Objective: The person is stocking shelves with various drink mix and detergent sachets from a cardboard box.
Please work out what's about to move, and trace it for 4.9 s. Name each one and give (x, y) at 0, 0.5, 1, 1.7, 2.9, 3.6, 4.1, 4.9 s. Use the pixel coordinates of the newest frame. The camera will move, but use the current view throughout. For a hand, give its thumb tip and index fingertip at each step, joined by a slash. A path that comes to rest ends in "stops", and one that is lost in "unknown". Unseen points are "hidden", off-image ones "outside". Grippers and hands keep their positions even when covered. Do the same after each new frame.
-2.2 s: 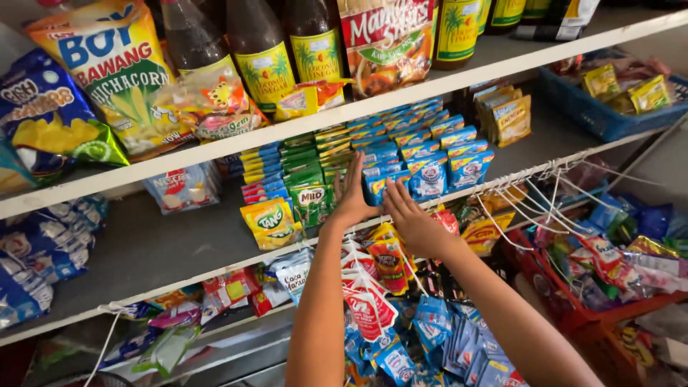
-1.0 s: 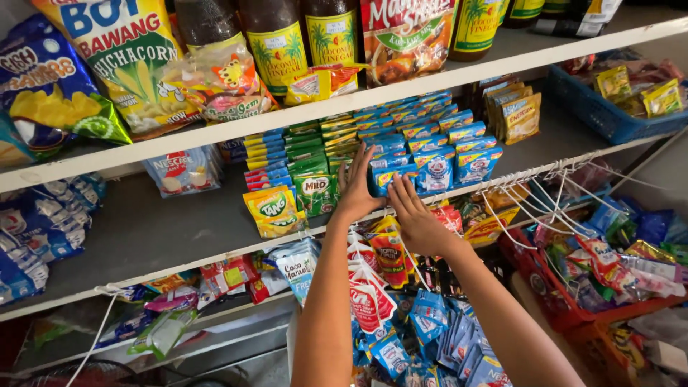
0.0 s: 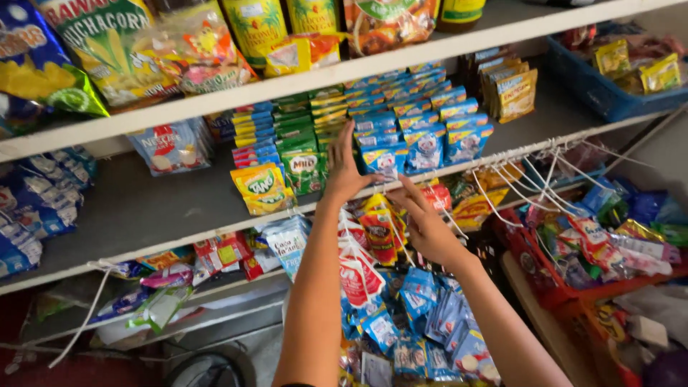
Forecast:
blue Bear Brand milk sachet strip: (380, 329) (380, 329) (380, 329) (425, 335) (498, 360) (461, 300) (479, 314) (488, 325)
left hand: (384, 180)/(350, 123) (390, 237)/(373, 216) (424, 367)/(417, 348) (433, 386)/(414, 362) (499, 372)/(493, 342) (490, 300)/(460, 281) (499, 316)/(458, 299) (501, 319)/(458, 298)
right hand: (417, 229)/(387, 197) (459, 267)/(444, 261) (446, 348)/(429, 341) (441, 347)/(438, 338) (489, 313)/(490, 308) (454, 366)/(446, 357) (506, 295)/(469, 298) (497, 316)/(481, 299)

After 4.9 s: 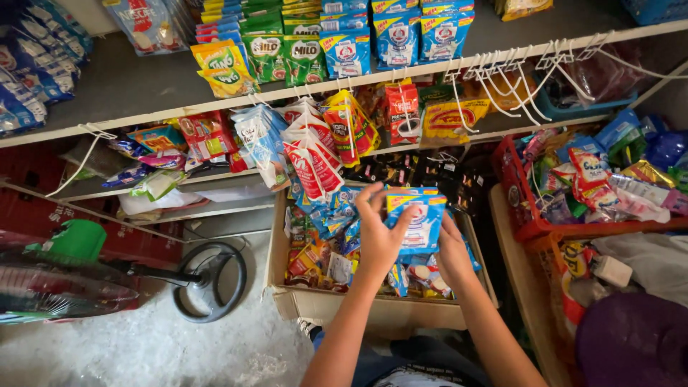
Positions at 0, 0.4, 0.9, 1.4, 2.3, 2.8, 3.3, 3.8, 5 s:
blue Bear Brand milk sachet strip: (415, 221) (405, 220) (388, 193) (408, 176) (453, 20) (446, 31) (422, 43) (415, 41) (404, 49)
left hand: (414, 209)/(384, 189) (402, 208)/(379, 184) (387, 192)/(357, 156) (416, 179)/(380, 139) (397, 36)/(406, 9) (384, 38)/(396, 10) (378, 34)/outside (385, 89)/(370, 8) (394, 74)/(375, 17)
right hand: (435, 221)/(427, 206) (431, 214)/(426, 204) (419, 226)/(412, 220) (420, 197)/(431, 152) (437, 42)/outside (427, 54)/(457, 12) (410, 64)/(447, 22) (402, 65)/(423, 36) (399, 76)/(428, 47)

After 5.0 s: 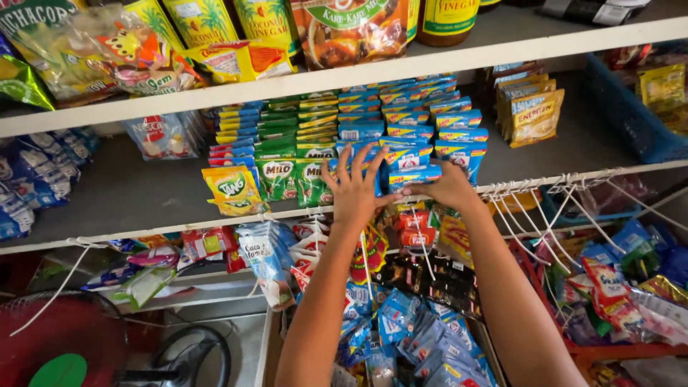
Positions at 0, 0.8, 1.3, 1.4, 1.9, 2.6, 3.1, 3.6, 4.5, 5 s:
single blue Bear Brand milk sachet: outside outside outside outside outside (400, 386) (412, 362) (397, 343) (272, 189) (283, 187)
left hand: (402, 195)/(384, 148) (404, 209)/(386, 163) (370, 364)/(368, 355) (369, 378)/(366, 377) outside (369, 375)/(381, 368) (405, 370)/(405, 357) (378, 346)/(378, 332) (229, 210)/(240, 201) (226, 210)/(233, 204)
right hand: (406, 193)/(433, 164) (460, 217)/(462, 195) (456, 344)/(446, 331) (448, 365)/(435, 355) outside/(404, 381) (409, 385)/(407, 352) (435, 355)/(428, 356) (412, 362)/(413, 333) (286, 199)/(304, 173) (298, 194)/(316, 168)

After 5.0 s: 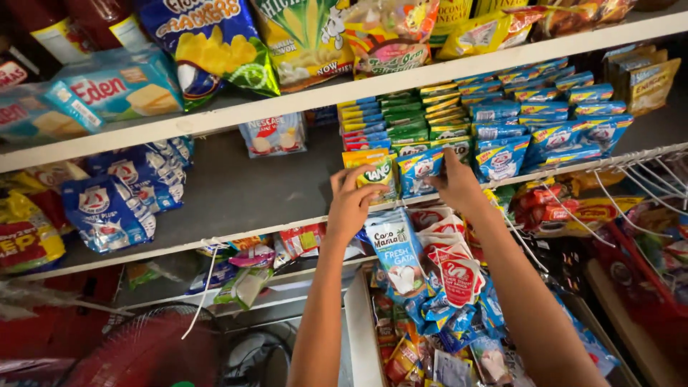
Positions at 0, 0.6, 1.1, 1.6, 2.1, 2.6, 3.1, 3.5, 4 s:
single blue Bear Brand milk sachet: (420, 172) (436, 169) stops
blue Bear Brand milk sachet strip: (522, 297) (522, 297) (522, 297) (522, 297) (526, 293) (618, 306) (624, 305) (588, 292) (648, 327)
left hand: (374, 197)/(388, 190) (372, 237)/(373, 228) (482, 364)/(482, 353) (518, 350)/(506, 337) (503, 332)/(477, 314) (570, 302)/(556, 279) (629, 291)/(599, 275) (631, 282)/(599, 269) (629, 305)/(590, 272)
right hand: (427, 178)/(444, 152) (491, 224)/(502, 198) (564, 359)/(546, 344) (544, 344)/(522, 323) (555, 313)/(547, 298) (627, 301)/(647, 293) (643, 314)/(624, 276) (563, 344)/(550, 338) (659, 297)/(610, 280)

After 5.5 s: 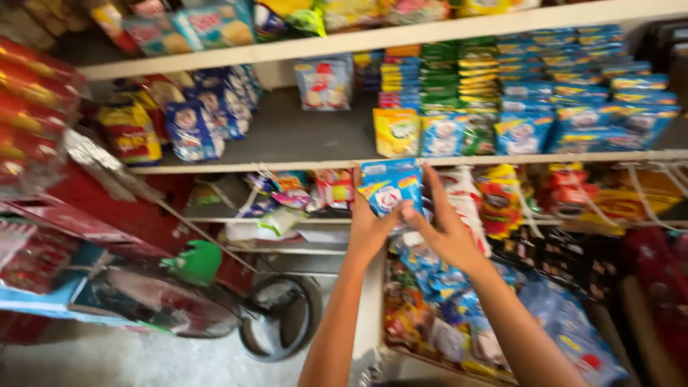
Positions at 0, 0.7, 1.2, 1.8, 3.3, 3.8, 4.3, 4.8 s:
blue Bear Brand milk sachet strip: (391, 189) (330, 121) (332, 103) (330, 112) stops
blue Bear Brand milk sachet strip: hidden hidden hidden hidden (455, 311) (459, 295) (489, 311) (517, 316)
left hand: (407, 202)/(368, 164) (336, 137)/(309, 102) (336, 117)/(309, 86) (331, 112)/(311, 105) (467, 352)/(462, 360) (461, 293)/(455, 288) (506, 308)/(500, 298) (525, 324)/(497, 282)
right hand: (407, 212)/(426, 165) (339, 136)/(350, 111) (340, 134)/(343, 110) (344, 135)/(345, 106) (464, 320)/(459, 304) (498, 338)/(485, 326) (478, 350)/(479, 323) (529, 306)/(521, 292)

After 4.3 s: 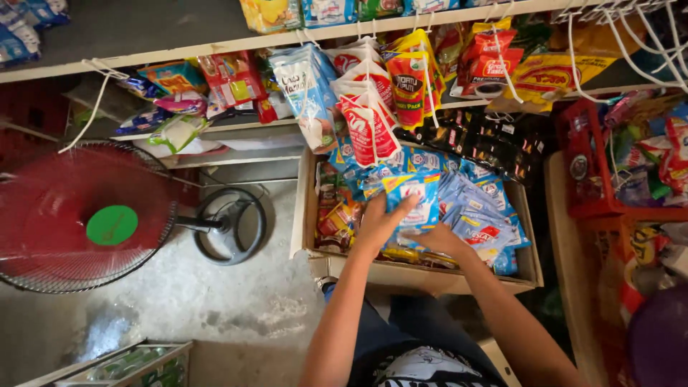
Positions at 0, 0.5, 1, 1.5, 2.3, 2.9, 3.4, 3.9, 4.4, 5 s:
blue Bear Brand milk sachet strip: (409, 201) (429, 205) (430, 217) (400, 179) (303, 188) (162, 16) outside outside (154, 2) hidden
left hand: (414, 199)/(412, 188) (432, 213)/(408, 172) (439, 214)/(427, 189) (411, 176)/(380, 155) (300, 190)/(286, 157) (172, 24)/(137, 1) outside outside (132, 2)/outside (339, 219)/(336, 205)
right hand: (403, 237)/(406, 211) (444, 192)/(438, 178) (433, 201)/(434, 180) (422, 210)/(418, 199) (315, 195)/(326, 159) (184, 41)/outside (205, 23)/outside (186, 2)/outside (189, 22)/outside (349, 227)/(337, 207)

